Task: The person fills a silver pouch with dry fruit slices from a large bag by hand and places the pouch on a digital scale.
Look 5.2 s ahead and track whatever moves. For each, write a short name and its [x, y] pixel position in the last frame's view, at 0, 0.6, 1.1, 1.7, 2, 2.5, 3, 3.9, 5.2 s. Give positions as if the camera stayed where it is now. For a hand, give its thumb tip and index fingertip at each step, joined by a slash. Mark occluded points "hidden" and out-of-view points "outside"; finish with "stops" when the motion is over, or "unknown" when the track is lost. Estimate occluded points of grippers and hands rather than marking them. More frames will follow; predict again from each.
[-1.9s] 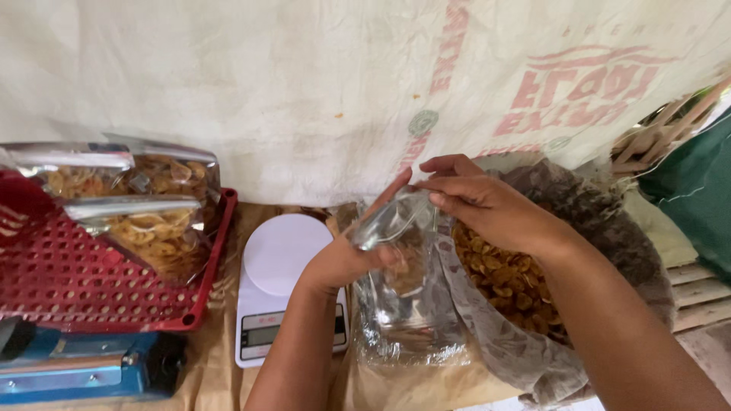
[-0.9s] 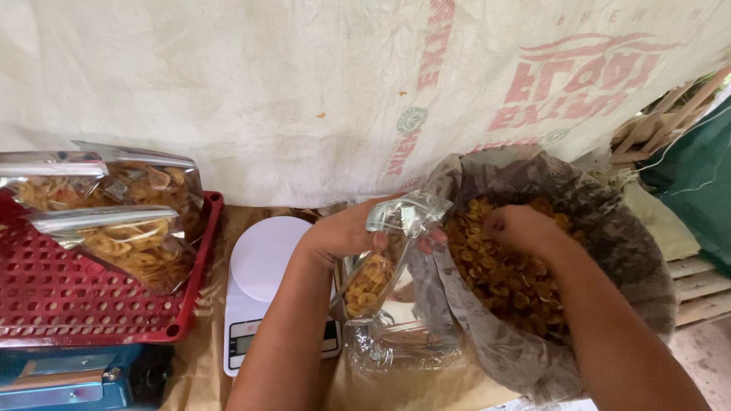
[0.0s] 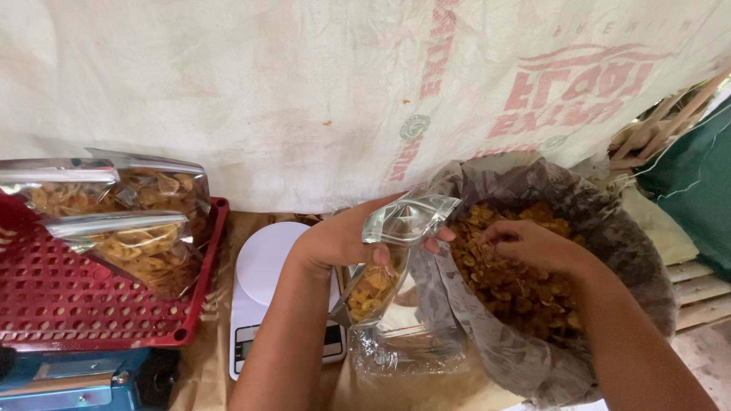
left hand: [382, 263]/[442, 202] [377, 261]/[439, 199] [402, 290]/[441, 231] [386, 262]/[444, 211] [373, 260]/[441, 200] [377, 268]/[446, 208] [383, 280]/[423, 205] [375, 276]/[435, 212] [367, 272]/[433, 220]
right hand: [494, 250]/[483, 245] [486, 249]/[487, 244] [496, 218]/[497, 205] [426, 205]/[394, 192] [474, 192]/[459, 180] [481, 251]/[474, 245] [460, 265]/[451, 235] [522, 250]/[515, 246] [500, 229]/[497, 228]

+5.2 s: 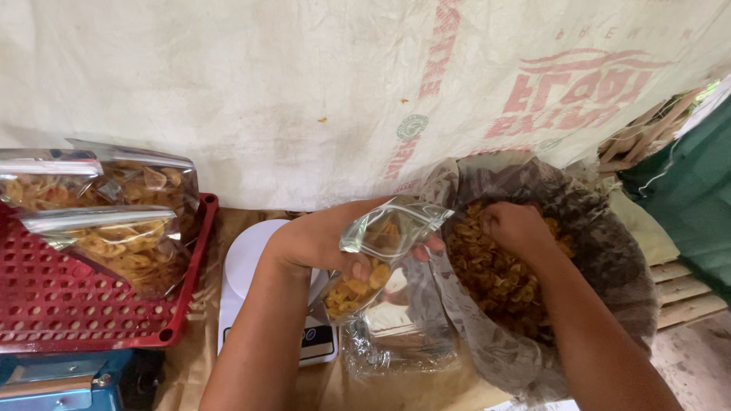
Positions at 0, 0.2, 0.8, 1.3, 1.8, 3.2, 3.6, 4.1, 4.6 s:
silver zip pouch: [375, 256] [378, 256] [377, 255] [379, 257] [385, 269] [383, 267] [380, 260] [379, 254] [376, 250]
yellow dried fruit slice: hidden hidden hidden [473, 205] [402, 244] hidden hidden hidden hidden
left hand: [364, 273]/[429, 219] [369, 280]/[435, 217] [369, 276]/[434, 211] [375, 278]/[431, 215] [394, 274]/[442, 227] [388, 267]/[439, 232] [381, 268]/[440, 228] [374, 267]/[431, 217] [366, 262]/[427, 212]
right hand: [490, 226]/[486, 225] [467, 235]/[459, 219] [494, 221]/[489, 222] [480, 208]/[474, 200] [443, 222]/[425, 200] [481, 202]/[473, 184] [499, 309]/[526, 240] [529, 240]/[529, 226] [542, 245]/[527, 224]

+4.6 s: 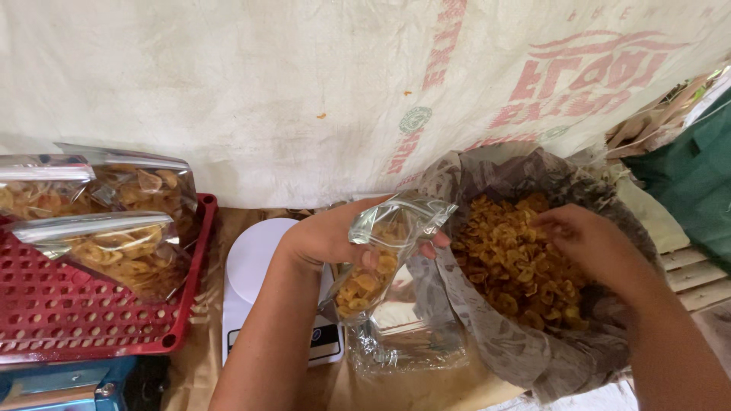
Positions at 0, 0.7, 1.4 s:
silver zip pouch: [383, 253] [383, 255] [403, 273]
left hand: [372, 267]/[435, 212] [377, 271]/[438, 216] [415, 285]/[462, 236]
right hand: [552, 240]/[536, 219] [540, 283]/[538, 266] [528, 217]/[531, 213]

